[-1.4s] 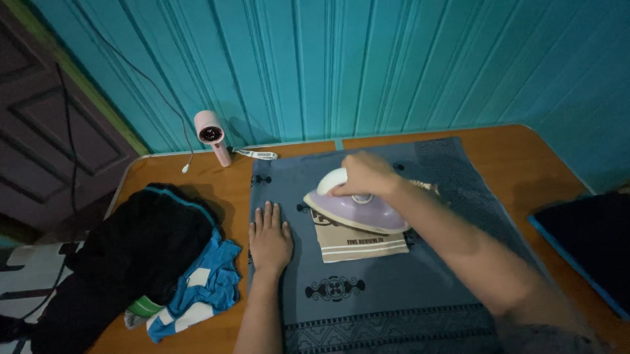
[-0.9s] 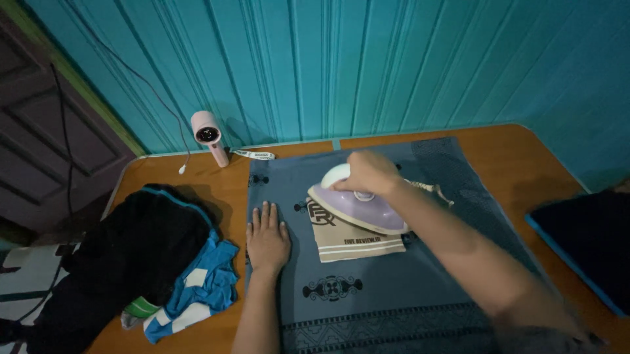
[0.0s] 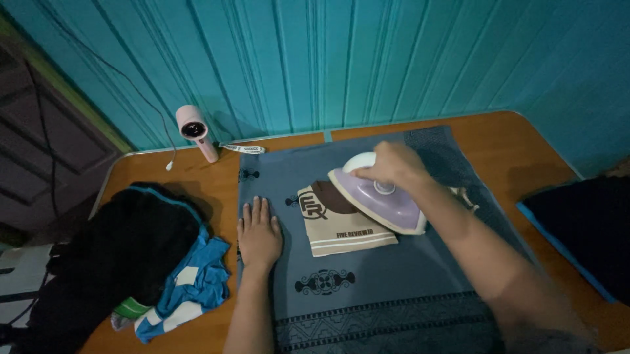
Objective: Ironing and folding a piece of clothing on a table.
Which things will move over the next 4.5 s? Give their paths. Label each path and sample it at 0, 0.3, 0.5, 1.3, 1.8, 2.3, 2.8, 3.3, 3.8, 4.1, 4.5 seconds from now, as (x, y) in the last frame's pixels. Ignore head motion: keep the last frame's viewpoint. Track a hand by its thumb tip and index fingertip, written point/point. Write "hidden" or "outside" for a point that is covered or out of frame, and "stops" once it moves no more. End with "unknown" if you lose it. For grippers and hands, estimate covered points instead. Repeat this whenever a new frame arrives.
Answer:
purple and white clothes iron: (380, 196) (376, 195) (375, 193) (422, 185) (396, 190) (399, 188) (369, 229) (361, 230) (358, 233) stops
right hand: (355, 176)/(380, 167) (353, 173)/(377, 167) (350, 177)/(371, 163) (404, 155)/(430, 153) (374, 163)/(402, 160) (379, 160)/(406, 158) (346, 222)/(361, 206) (342, 230)/(357, 210) (342, 236)/(354, 213) (337, 234)/(351, 212) (338, 233)/(347, 215)

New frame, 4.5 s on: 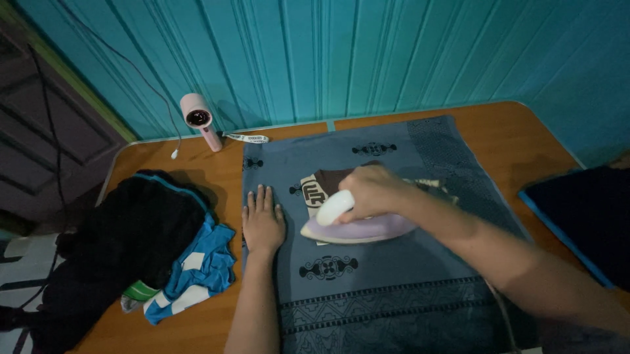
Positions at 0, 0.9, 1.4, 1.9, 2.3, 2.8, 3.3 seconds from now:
purple and white clothes iron: (359, 220) (370, 223) (417, 221) (424, 222) (410, 207) (338, 195) (337, 189)
left hand: (277, 206)/(268, 189) (276, 206)/(269, 190) (293, 208)/(289, 232) (318, 240)/(312, 242) (309, 236)/(308, 237) (268, 212)/(256, 196) (270, 213)/(256, 196)
right hand: (342, 220)/(351, 203) (351, 222)/(363, 202) (394, 208)/(414, 197) (401, 213)/(422, 201) (385, 191)/(408, 184) (310, 185)/(329, 168) (313, 180)/(330, 163)

